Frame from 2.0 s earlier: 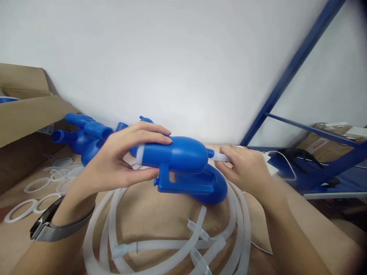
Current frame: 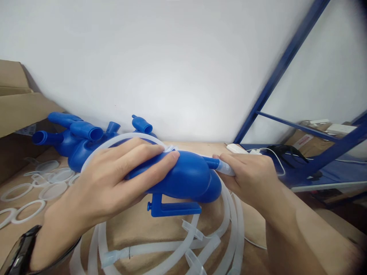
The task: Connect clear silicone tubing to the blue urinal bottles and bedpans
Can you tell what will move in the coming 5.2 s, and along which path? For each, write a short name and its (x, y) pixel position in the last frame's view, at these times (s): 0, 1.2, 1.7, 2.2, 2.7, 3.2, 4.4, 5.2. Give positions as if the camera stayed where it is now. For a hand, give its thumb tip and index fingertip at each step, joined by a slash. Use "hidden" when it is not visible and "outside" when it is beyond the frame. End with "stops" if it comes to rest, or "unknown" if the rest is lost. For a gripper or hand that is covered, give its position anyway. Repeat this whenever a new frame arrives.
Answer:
blue urinal receiver with handle: (175, 176) (182, 180) (179, 182) (191, 184) (173, 181) (167, 180) (174, 179) (186, 191)
long clear silicone tube: (226, 168) hidden (222, 169) (217, 173) (208, 170) (205, 169) (217, 172) (215, 171)
left hand: (150, 169)/(176, 157) (183, 200)/(174, 165) (170, 189)/(183, 155) (175, 189)/(200, 180) (170, 189)/(185, 166) (160, 187)/(174, 154) (174, 179)/(168, 161) (173, 200)/(186, 177)
right hand: (216, 158)/(218, 166) (212, 155)/(216, 167) (215, 156)/(222, 170) (213, 172)/(214, 181) (195, 162)/(197, 171) (207, 163)/(210, 172) (203, 160)/(204, 167) (195, 166)/(194, 167)

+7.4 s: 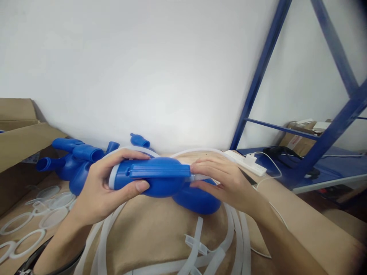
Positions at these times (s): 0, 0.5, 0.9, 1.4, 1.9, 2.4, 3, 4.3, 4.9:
blue urinal receiver with handle: (152, 176) (157, 179) (155, 177) (154, 176) (158, 176) (164, 176) (162, 174) (163, 176) (156, 143)
long clear silicone tube: (198, 177) (203, 179) (201, 176) (199, 176) (197, 176) (201, 175) (199, 175) (197, 179) (185, 168)
left hand: (149, 176)/(146, 160) (154, 176)/(151, 162) (153, 176)/(148, 162) (154, 176)/(149, 162) (158, 175)/(153, 162) (165, 175)/(157, 166) (162, 178)/(155, 161) (165, 180)/(156, 164) (173, 167)/(176, 173)
right hand: (193, 179)/(188, 174) (197, 175)/(192, 172) (195, 174)/(190, 170) (198, 172)/(191, 170) (193, 172)/(191, 171) (194, 172)/(191, 176) (190, 173)/(179, 165) (180, 190)/(180, 183) (181, 169)/(172, 161)

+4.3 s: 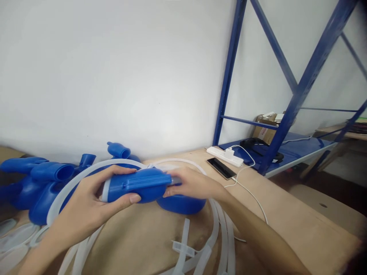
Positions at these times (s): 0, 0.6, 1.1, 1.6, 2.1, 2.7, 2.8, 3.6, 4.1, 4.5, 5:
blue urinal receiver with handle: (138, 186) (129, 151) (123, 155) (117, 165) (118, 161) (118, 165) (117, 166) (120, 164) (117, 173) (122, 165) (117, 172)
long clear silicone tube: (177, 181) (162, 173) (157, 177) (159, 176) (160, 176) (160, 179) (160, 179) (159, 178) (157, 176) (160, 177) (157, 177)
left hand: (139, 190)/(131, 173) (148, 173)/(154, 179) (145, 180)/(141, 203) (149, 184)/(144, 205) (146, 180)/(145, 199) (150, 184)/(148, 201) (150, 182)/(149, 198) (147, 181)/(146, 199) (152, 184)/(147, 203) (151, 181)/(150, 204) (152, 181)/(150, 204)
right hand: (160, 195)/(160, 189) (157, 175)/(148, 167) (153, 180)/(148, 168) (157, 177)/(149, 170) (156, 177)/(150, 169) (155, 180)/(146, 172) (156, 178)/(147, 171) (155, 179)/(149, 170) (158, 179)/(147, 172) (158, 177)/(152, 170) (157, 179)/(149, 171)

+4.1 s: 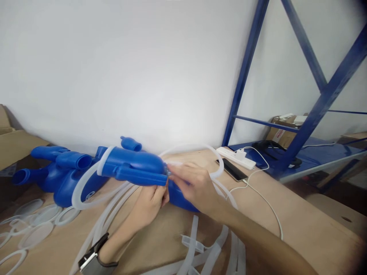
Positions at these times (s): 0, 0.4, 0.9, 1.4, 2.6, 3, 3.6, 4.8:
blue urinal receiver with handle: (133, 166) (137, 159) (134, 164) (141, 157) (181, 161) (179, 163) (191, 156) (187, 164)
long clear silicone tube: (171, 171) (173, 173) (171, 172) (177, 170) (204, 166) (204, 165) (214, 160) (212, 165)
clear plastic lid with strap: (36, 235) (36, 235) (36, 235) (36, 235) (36, 235) (36, 235) hidden (65, 221)
small metal hose clamp: (166, 172) (165, 172) (165, 171) (168, 169) hidden (202, 164) (212, 160) (211, 166)
left hand: (165, 179)/(160, 197) (164, 176)/(162, 198) (166, 176)/(163, 198) (165, 172)/(165, 187) (19, 267)/(13, 270) (22, 256)/(17, 258) (71, 218)/(74, 217) (77, 218)/(75, 210)
right hand: (172, 174)/(162, 167) (172, 173)/(165, 165) (171, 174)/(163, 166) (175, 170)/(168, 164) (178, 174)/(179, 146) (178, 178)/(177, 148) (189, 170)/(188, 143) (188, 179)/(185, 150)

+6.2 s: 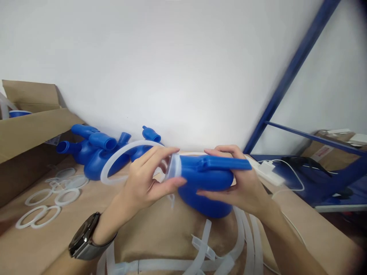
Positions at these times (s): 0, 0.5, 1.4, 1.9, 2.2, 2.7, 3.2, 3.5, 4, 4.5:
blue urinal receiver with handle: (205, 173) (198, 182) (200, 182) (197, 182) (194, 185) (195, 195) (189, 196) (192, 189) (192, 186) (196, 186)
long clear silicone tube: (238, 177) (257, 169) (257, 171) (257, 173) (257, 179) (248, 187) (239, 198) (242, 187) hidden hidden
clear plastic lid with strap: (173, 169) (164, 180) (164, 182) (162, 181) (163, 182) (162, 192) (162, 187) (161, 183) (161, 178) (163, 183)
left hand: (184, 178)/(181, 152) (163, 154)/(185, 153) (167, 151)/(187, 147) (159, 150)/(180, 148) (156, 152)/(172, 142) (152, 164)/(175, 146) (148, 190)/(187, 170) (174, 161)/(191, 163) (177, 164)/(186, 165) (187, 172)/(195, 171)
right hand: (199, 188)/(202, 153) (210, 184)/(191, 176) (206, 179)/(191, 174) (202, 179)/(188, 174) (200, 183)/(183, 177) (193, 200)/(183, 177) (185, 200)/(174, 174) (185, 192)/(176, 170) (184, 196)/(182, 167) (187, 195)/(183, 165)

